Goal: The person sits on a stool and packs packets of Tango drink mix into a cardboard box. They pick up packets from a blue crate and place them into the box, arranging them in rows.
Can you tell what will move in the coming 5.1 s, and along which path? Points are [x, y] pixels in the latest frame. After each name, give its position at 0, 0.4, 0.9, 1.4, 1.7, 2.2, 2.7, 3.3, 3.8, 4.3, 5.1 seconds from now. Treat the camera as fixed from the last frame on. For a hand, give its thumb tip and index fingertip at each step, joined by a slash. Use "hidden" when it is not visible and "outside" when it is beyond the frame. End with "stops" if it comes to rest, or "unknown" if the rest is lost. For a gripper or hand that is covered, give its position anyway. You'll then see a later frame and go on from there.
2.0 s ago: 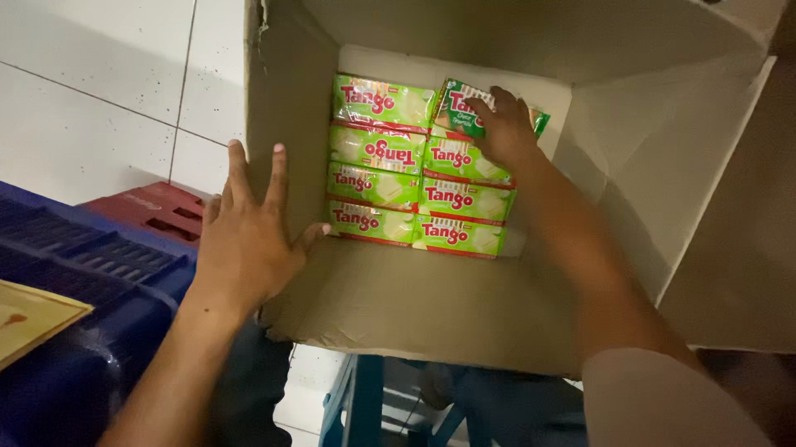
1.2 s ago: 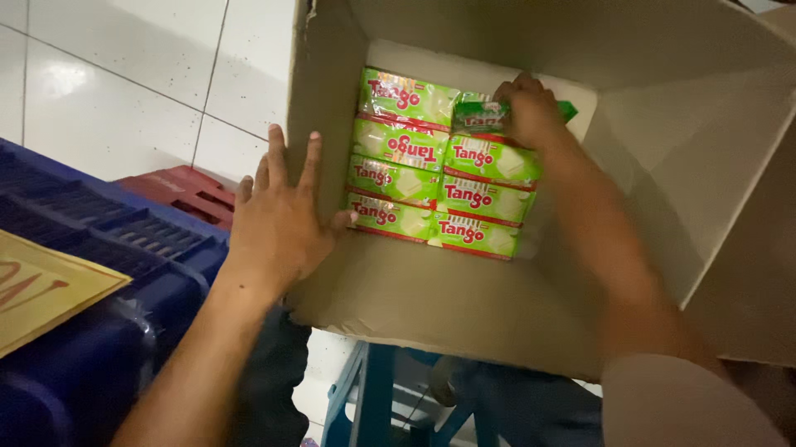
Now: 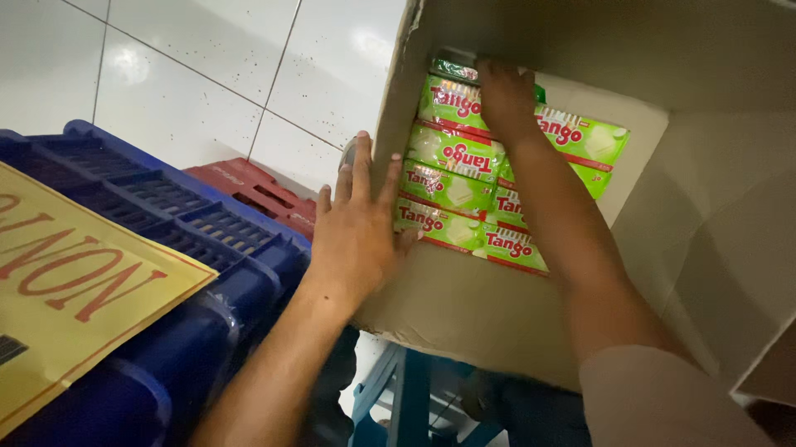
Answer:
dark green Tango packet: [485, 78] [482, 81] [480, 78] [480, 81] [480, 81] [479, 80] [491, 72] [445, 232] [437, 234] [438, 232] [515, 193]
left hand: [417, 232]/[396, 157] [420, 234]/[398, 158] [418, 240]/[397, 159] [418, 234]/[395, 159] [418, 239]/[398, 158] [417, 237]/[395, 158] [413, 233]/[394, 153] [409, 227]/[369, 139] [403, 219]/[370, 138] [405, 217]/[372, 137] [407, 223]/[372, 134]
right hand: [502, 99]/[481, 63] [504, 97]/[472, 72] [512, 94]/[496, 68] [515, 102]/[493, 81] [507, 102]/[493, 81] [509, 104]/[501, 75] [524, 86]/[519, 70] [454, 235]/[447, 213] [450, 236]/[443, 220] [456, 237]/[443, 219] [514, 233]/[539, 192]

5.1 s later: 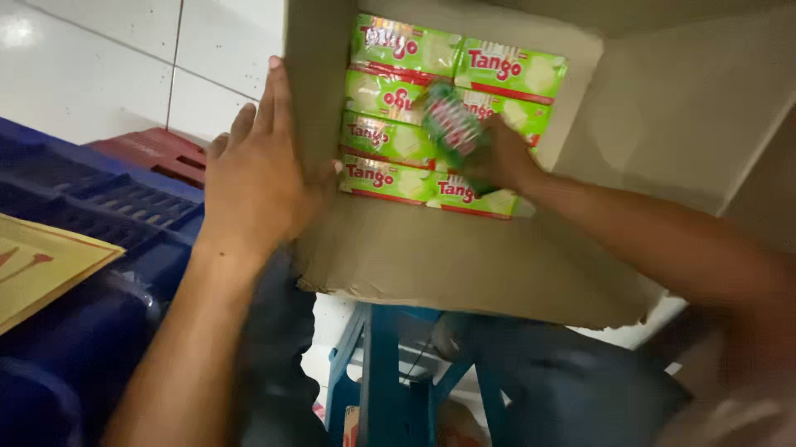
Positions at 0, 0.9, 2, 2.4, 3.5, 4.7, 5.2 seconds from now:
dark green Tango packet: [458, 134] [547, 175] [547, 176] [548, 78] [398, 15] [401, 14] [396, 54]
left hand: [333, 170]/[274, 65] [340, 170]/[274, 65] [344, 170]/[280, 64] [346, 174]/[279, 63] [334, 178]/[270, 71] [327, 181]/[262, 72] [304, 185]/[242, 119]
right hand: [460, 176]/[481, 130] [533, 198]/[555, 188] [521, 191]/[541, 187] [561, 119]/[571, 102] [443, 33]/[422, 11] [457, 39]/[423, 1] [476, 109]/[467, 84]

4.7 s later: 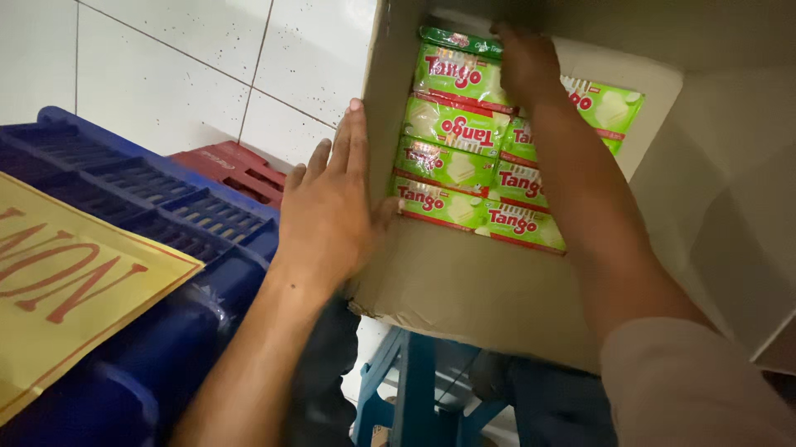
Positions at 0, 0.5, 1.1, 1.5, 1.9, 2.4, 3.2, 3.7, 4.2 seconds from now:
dark green Tango packet: [470, 45] [465, 85] [465, 85] [465, 85] [465, 85] [465, 85] [465, 85] [465, 85] hidden
left hand: [398, 203]/[354, 106] [377, 205]/[330, 145] outside outside outside outside outside outside outside
right hand: [523, 69]/[493, 32] [540, 139]/[533, 115] [528, 436]/[512, 387] outside outside outside outside unknown

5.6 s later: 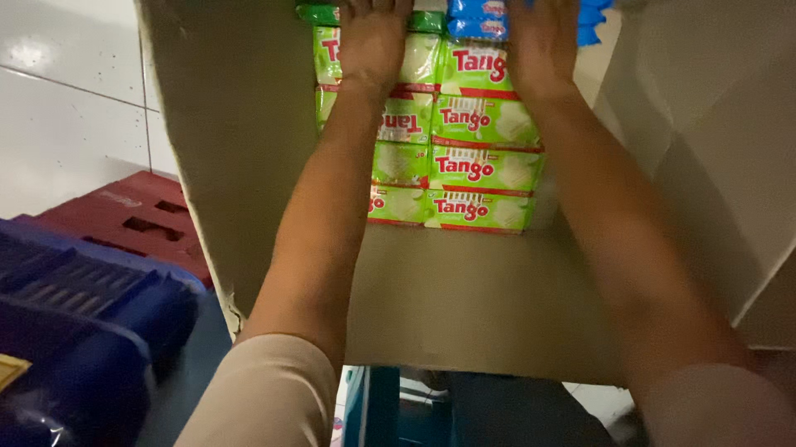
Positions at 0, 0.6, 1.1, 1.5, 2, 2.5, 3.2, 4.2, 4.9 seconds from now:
dark green Tango packet: [371, 19] outside [339, 68] [367, 82] stops
stack of blue Tango packets: [525, 20] outside [473, 55] [503, 46] stops
left hand: [398, 25]/outside outside [350, 98]/[343, 47] [327, 235]/[327, 177] outside unknown
right hand: [504, 24]/outside outside [463, 86]/[469, 44] [498, 199]/[501, 167] outside outside unknown

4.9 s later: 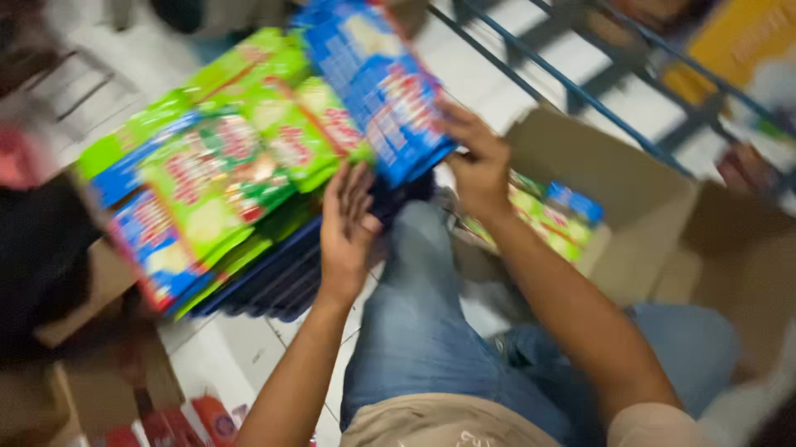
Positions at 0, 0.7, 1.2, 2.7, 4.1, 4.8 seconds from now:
stack of blue Tango packets: [373, 89] [619, 189] [673, 183] [653, 216] [628, 208] [628, 208]
left hand: [378, 221]/[343, 164] [624, 202]/[600, 183] [616, 180]/[606, 167] [586, 221]/[587, 206] [588, 172]/[587, 171] [345, 218]/[313, 163]
right hand: [430, 150]/[436, 124] [620, 204]/[645, 187] [654, 197]/[686, 190] [635, 228]/[659, 210] [557, 158]/[562, 152] [370, 171]/[357, 117]

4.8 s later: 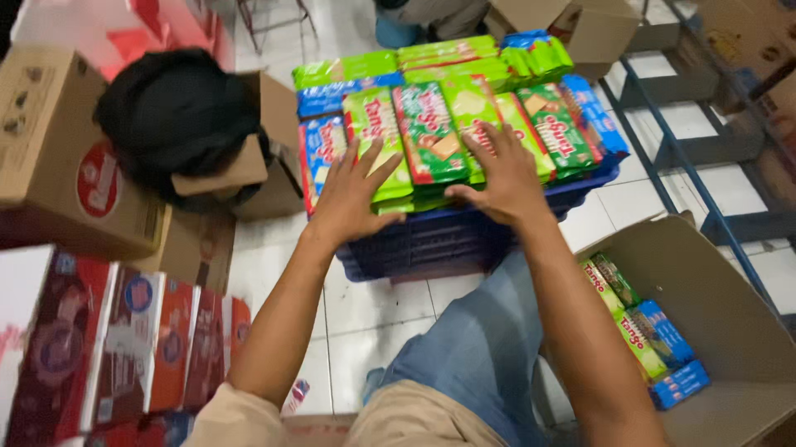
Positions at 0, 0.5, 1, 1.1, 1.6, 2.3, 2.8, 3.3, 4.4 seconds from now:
stack of light green Tango packets: [525, 134] [525, 134] [548, 150] [587, 168] [705, 344] [654, 405] [685, 386] [684, 426] [684, 432]
left hand: [398, 222]/[400, 157] [434, 205]/[435, 157] [548, 279]/[545, 238] [568, 269]/[552, 226] [747, 367]/[733, 333] [676, 406]/[665, 386] [702, 375]/[699, 359] [682, 389]/[681, 378] [673, 394]/[659, 381]
right hand: [446, 193]/[464, 139] [468, 203]/[462, 145] [554, 204]/[593, 162] [587, 231]/[635, 193] [745, 395]/outside [656, 410]/[672, 422] [675, 382]/[705, 405] [690, 425]/[694, 435] [658, 418]/[687, 425]

